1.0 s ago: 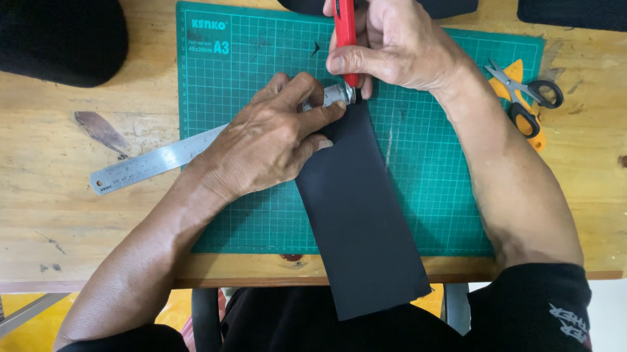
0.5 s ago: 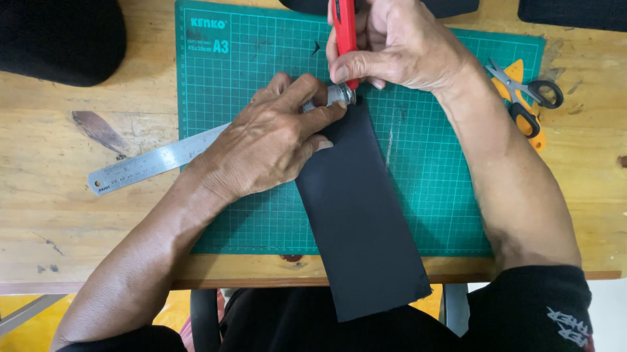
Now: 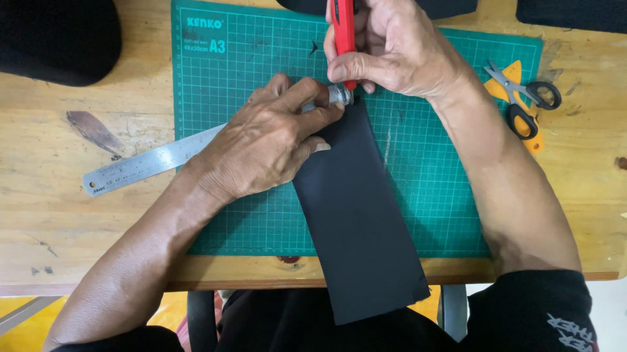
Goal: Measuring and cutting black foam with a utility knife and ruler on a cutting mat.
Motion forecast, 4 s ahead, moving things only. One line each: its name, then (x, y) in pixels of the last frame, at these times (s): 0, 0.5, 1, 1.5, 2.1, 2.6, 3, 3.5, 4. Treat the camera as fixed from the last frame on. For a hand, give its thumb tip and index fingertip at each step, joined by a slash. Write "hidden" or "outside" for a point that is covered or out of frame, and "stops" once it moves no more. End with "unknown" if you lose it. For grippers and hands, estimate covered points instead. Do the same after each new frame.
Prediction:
right hand: (321, 74)/(333, 31) (322, 66)/(333, 35) (332, 60)/(335, 17) (328, 64)/(331, 20) (329, 61)/(331, 19) (328, 65)/(330, 21) (324, 69)/(329, 26) (320, 76)/(326, 29) (328, 50)/(342, 51)

